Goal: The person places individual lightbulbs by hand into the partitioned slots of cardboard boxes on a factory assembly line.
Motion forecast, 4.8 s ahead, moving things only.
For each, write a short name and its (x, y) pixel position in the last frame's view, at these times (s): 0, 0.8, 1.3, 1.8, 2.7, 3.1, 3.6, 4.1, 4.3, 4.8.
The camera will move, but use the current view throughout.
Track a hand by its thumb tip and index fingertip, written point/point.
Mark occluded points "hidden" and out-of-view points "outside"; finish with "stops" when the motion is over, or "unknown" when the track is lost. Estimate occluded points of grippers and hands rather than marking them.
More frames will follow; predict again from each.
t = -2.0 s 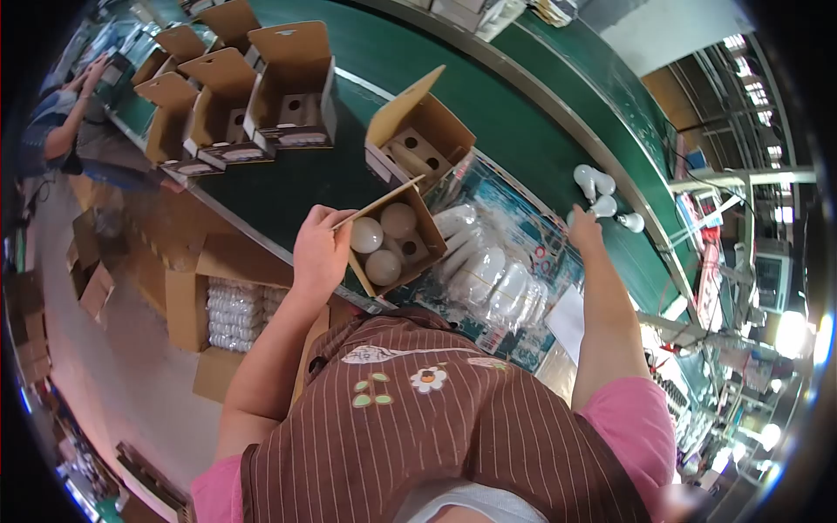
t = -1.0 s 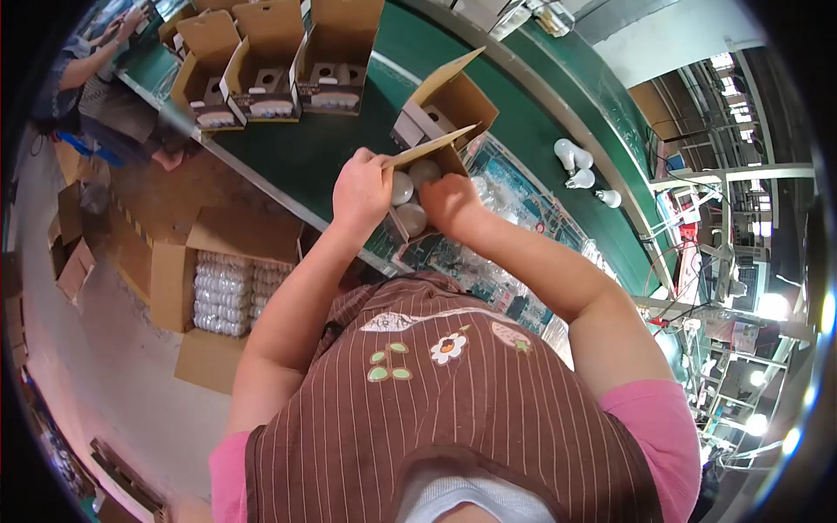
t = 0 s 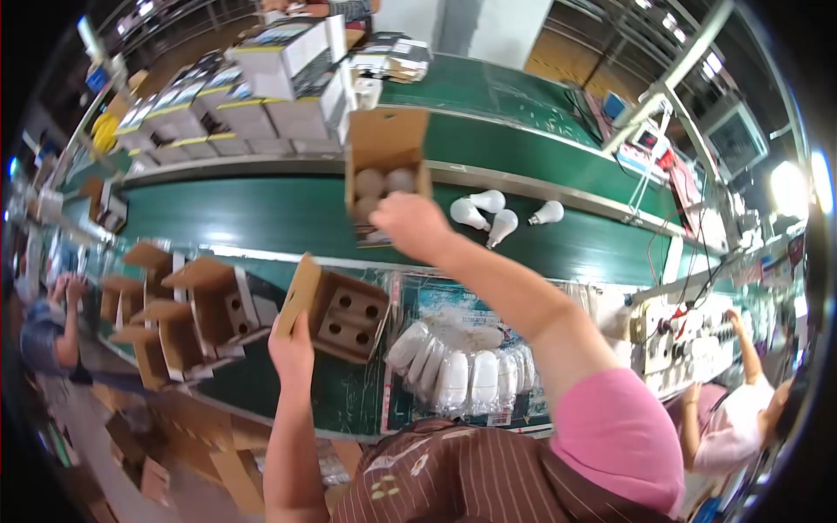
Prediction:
cardboard lightbulb box: (387, 186) (201, 306) stops
cardboard lightbulb box: (343, 314) (333, 369) (337, 363) (335, 370) (333, 376) (334, 375) (333, 368) (334, 373) stops
white lightbulb: (324, 361) (311, 236) stops
white lightbulb: (467, 213) (348, 356) (325, 375) (309, 388) (299, 401) (297, 408) (297, 399) (302, 406) (301, 409) (299, 403)
white lightbulb: (489, 201) (489, 201) (489, 201) (489, 201) (342, 372) (333, 365) (322, 357) stops
white lightbulb: (502, 226) (502, 226) (502, 226) (502, 226) (502, 226) (502, 226) (458, 252) (337, 404) (334, 411) (324, 418)
left hand: (303, 310)/(298, 301) (295, 370)/(297, 358) (296, 379)/(298, 367) (297, 378)/(299, 363) (298, 377)/(300, 363) (298, 377)/(298, 365) (294, 375)/(294, 363) (297, 374)/(299, 364) stops
right hand: (392, 226)/(390, 226) (384, 363)/(360, 311) (337, 385)/(331, 363) (331, 383)/(325, 369) (354, 386)/(329, 371) (343, 357)/(333, 347) (469, 257)/(456, 234) (367, 403)/(355, 373) (353, 402)/(353, 391) (347, 393)/(340, 375)

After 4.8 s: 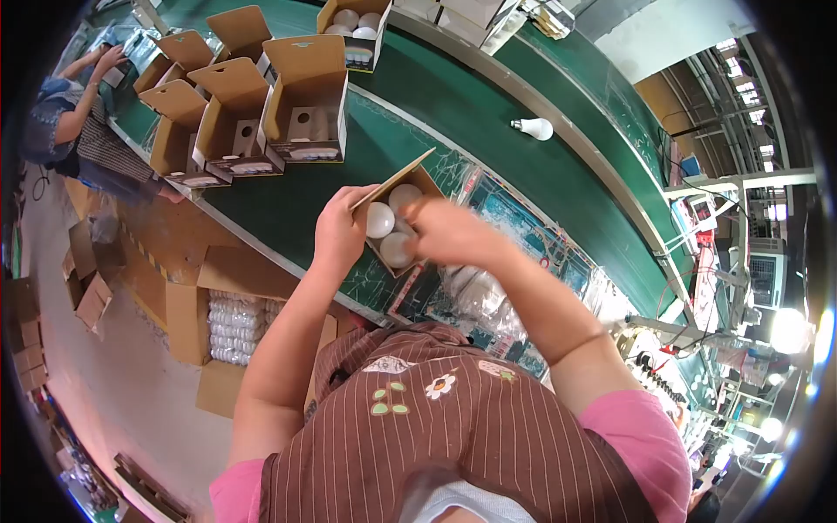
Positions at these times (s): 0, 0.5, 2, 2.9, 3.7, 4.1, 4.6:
cardboard lightbulb box: (400, 220) (405, 211) (402, 226) (402, 223) (411, 219) (409, 216) (413, 203)
white lightbulb: (378, 220) (378, 207) (378, 225) (384, 221) (385, 218) (384, 217) (380, 194)
white lightbulb: (405, 200) (407, 186) (398, 204) hidden (406, 200) (407, 196) (419, 173)
white lightbulb: (396, 250) (400, 218) (388, 261) (395, 246) (395, 244) (399, 242) (398, 224)
white lightbulb: (535, 128) (518, 125) (416, 236) hidden (425, 225) (427, 222) (442, 209)
left hand: (367, 203)/(377, 189) (364, 200)/(374, 185) (366, 208)/(376, 195) (371, 205)/(383, 191) (371, 204)/(381, 187) (373, 197)/(378, 187) (367, 168)/(380, 155)
right hand: (413, 241)/(413, 221) (520, 140)/(528, 119) (429, 211)/(426, 205) (411, 205)/(409, 201) (441, 198)/(453, 179) (440, 196)/(442, 192) (473, 181)/(482, 185)

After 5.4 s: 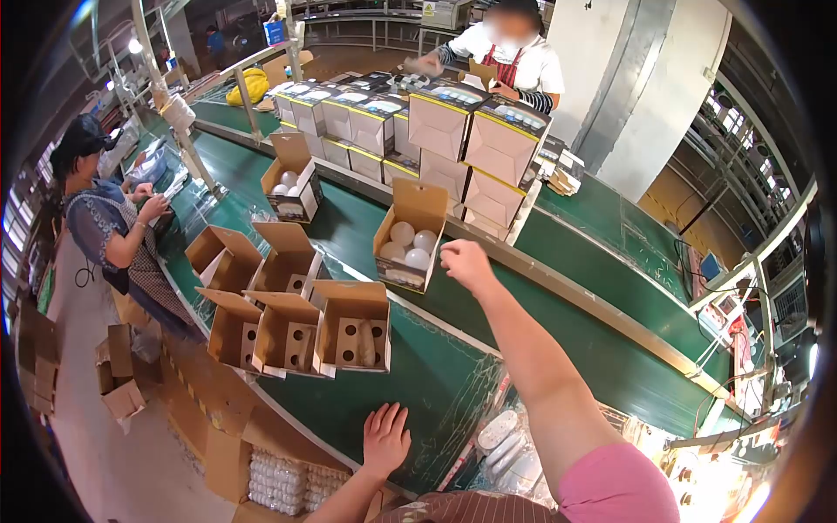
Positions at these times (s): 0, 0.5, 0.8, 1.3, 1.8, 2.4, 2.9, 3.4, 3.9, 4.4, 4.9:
cardboard lightbulb box: (442, 120) (442, 117) (478, 109) (409, 407) (406, 438) stops
cardboard lightbulb box: (505, 141) (503, 141) (541, 138) (478, 370) (461, 400) (461, 400) (462, 386) (474, 393) (473, 398) (488, 411) (486, 406)
white remote in plastic bag: (497, 429) (497, 429) (497, 429) (497, 429) (496, 433) (513, 443) hidden hidden hidden (383, 403) (383, 403)
white remote in plastic bag: hidden hidden hidden hidden hidden hidden (498, 447) (498, 447) (498, 447) (496, 456) (525, 471)
left hand: (406, 432)/(405, 411) (415, 72)/(388, 76) (450, 87)/(431, 88) (408, 455)/(386, 430) (382, 485)/(372, 463) (507, 463)/(505, 439) (438, 371)/(435, 373) (449, 381)/(439, 381) (456, 383)/(443, 381) (488, 399)/(497, 365) (375, 438)/(361, 416)
right hand: (449, 252)/(445, 252) (547, 126)/(544, 144) (571, 146)/(558, 151) (505, 393)/(510, 367) (516, 422)/(507, 415) (515, 457)/(515, 447) (467, 399)/(473, 393) (462, 407)/(453, 393) (463, 409)/(461, 396) (503, 445)/(499, 436) (552, 480)/(534, 469)

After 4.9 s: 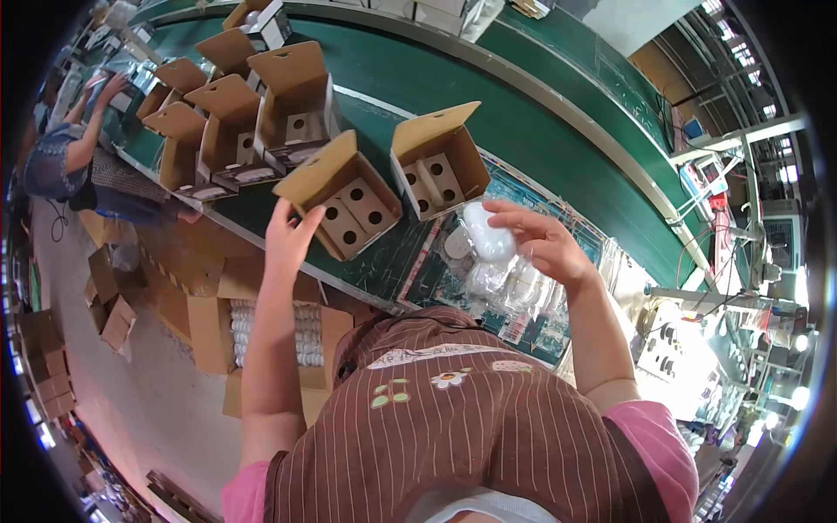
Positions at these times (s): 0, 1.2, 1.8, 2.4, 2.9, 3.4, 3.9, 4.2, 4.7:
cardboard lightbulb box: (347, 205) (360, 231) (274, 192) (256, 186) stops
cardboard lightbulb box: (439, 167) (439, 167) (428, 168) (329, 164) stops
cardboard lightbulb box: hidden hidden outside outside outside (451, 145) (432, 155) stops
white remote in plastic bag: (488, 233) hidden (286, 200) (274, 204) stops
white remote in plastic bag: hidden hidden hidden (466, 236) (466, 236) (466, 236) (460, 239) (459, 247) (484, 178)
left hand: (317, 208)/(304, 190) (329, 218)/(333, 212) (246, 181)/(247, 174) (234, 38)/(223, 10) outside (453, 215)/(416, 166) (419, 240)/(389, 201) (429, 244)/(424, 241) (457, 186)/(445, 150)
right hand: (522, 246)/(498, 227) (378, 255)/(378, 225) (422, 216)/(413, 192) outside outside (485, 183)/(484, 147) (473, 240)/(471, 215) (482, 239)/(480, 220) (489, 181)/(492, 194)

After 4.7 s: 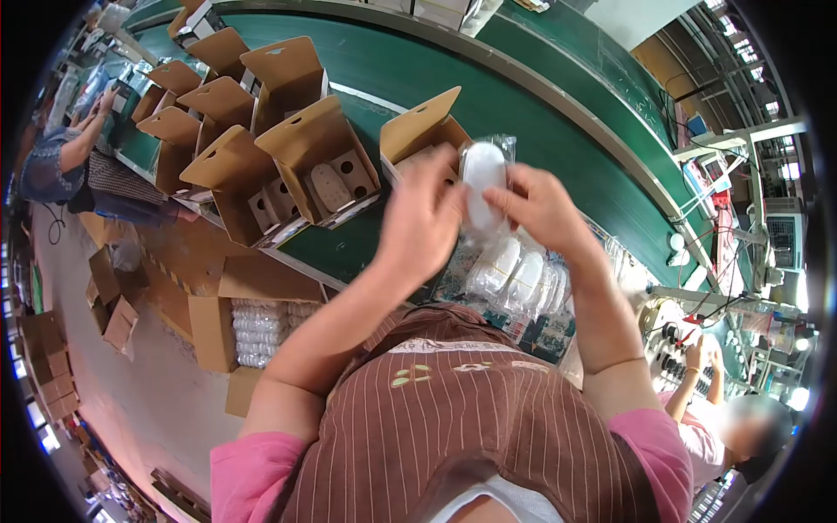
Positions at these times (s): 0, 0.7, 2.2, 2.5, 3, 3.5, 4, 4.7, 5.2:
cardboard lightbulb box: (425, 144) (432, 161) (444, 162) stops
white remote in plastic bag: (484, 183) hidden (432, 179) stops
bundle of bagged white remotes: (493, 268) (493, 268) (495, 265) (481, 252) (439, 272) (541, 332) (460, 255) (435, 248) (435, 248)
bundle of bagged white remotes: (524, 282) (524, 282) (524, 282) (524, 282) (524, 282) (524, 282) (524, 282) (508, 281) (505, 264)
yellow rubber band: hidden hidden hidden hidden hidden hidden (519, 156) (408, 107) (408, 107)
left hand: (456, 191)/(444, 153) (410, 120)/(394, 124) (489, 271)/(488, 225) (501, 260)/(493, 255) (456, 319)/(459, 282) (588, 360)/(574, 317) (487, 271)/(470, 216) (522, 269)/(511, 261) (512, 242)/(520, 244)
right hand: (489, 185)/(492, 198) (426, 152)/(429, 147) (550, 305)/(552, 293) (514, 273)/(512, 255) (512, 288)/(515, 280) (626, 243)/(622, 243) (590, 169)/(584, 159) (536, 283)/(538, 278) (542, 314)/(541, 308)

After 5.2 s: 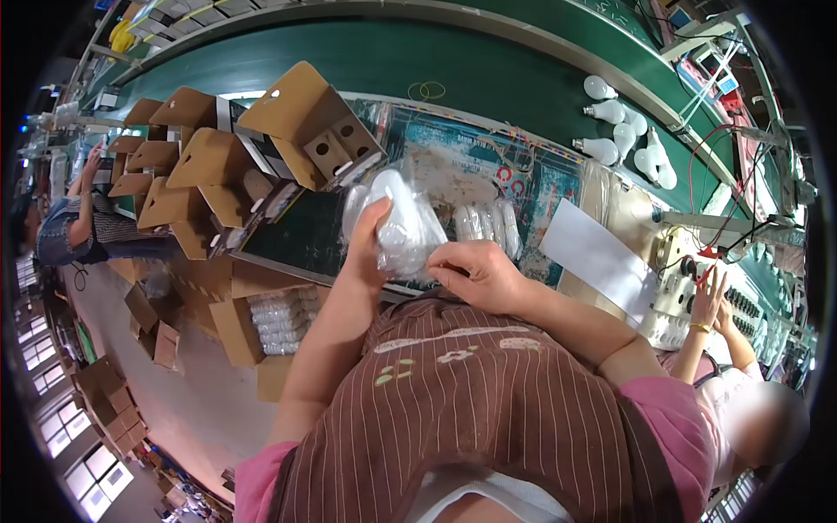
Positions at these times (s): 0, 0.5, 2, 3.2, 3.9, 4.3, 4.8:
cardboard lightbulb box: (316, 135) (316, 135) (316, 135) (316, 135) (323, 129) (327, 134) (343, 130)
bundle of bagged white remotes: (402, 222) (416, 205) (417, 224) stops
bundle of bagged white remotes: (487, 225) (487, 225) (498, 222) (461, 223) (427, 244) stops
yellow rubber band: (416, 255) (435, 265) (330, 61) stops
yellow rubber band: hidden hidden (497, 200) (357, 90) hidden hidden hidden
white lightbulb: (599, 150) (599, 150) (599, 150) (599, 150) (443, 105) (319, 149) hidden
left hand: (385, 199)/(414, 197) (385, 170)/(406, 174) (498, 222)/(507, 194) (482, 249)/(491, 198) (287, 110)/(262, 97) (285, 117)/(288, 110) (292, 121)/(293, 111)
right hand: (437, 275)/(436, 268) (454, 287)/(453, 285) (513, 185)/(522, 180) (493, 85)/(492, 62) (446, 123)/(452, 90) (326, 163)/(347, 130) (323, 149)/(325, 140)

